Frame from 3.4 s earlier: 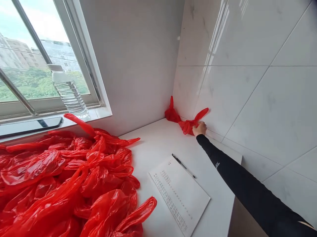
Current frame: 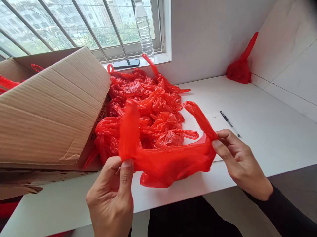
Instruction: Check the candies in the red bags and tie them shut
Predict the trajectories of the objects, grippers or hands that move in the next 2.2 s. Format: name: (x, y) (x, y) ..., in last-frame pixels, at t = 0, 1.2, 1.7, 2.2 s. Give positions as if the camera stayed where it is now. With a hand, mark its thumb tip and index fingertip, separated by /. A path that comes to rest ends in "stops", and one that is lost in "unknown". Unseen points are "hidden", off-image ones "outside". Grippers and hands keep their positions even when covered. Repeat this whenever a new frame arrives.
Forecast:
red plastic candy bag: (171, 163) (164, 173) (180, 168) (167, 167)
left hand: (135, 162)/(135, 160) (140, 175)/(137, 163) (186, 193)/(183, 168) (146, 178)/(137, 179)
right hand: (211, 143)/(208, 144) (196, 178)/(189, 187) (180, 181)/(173, 184) (188, 173)/(175, 164)

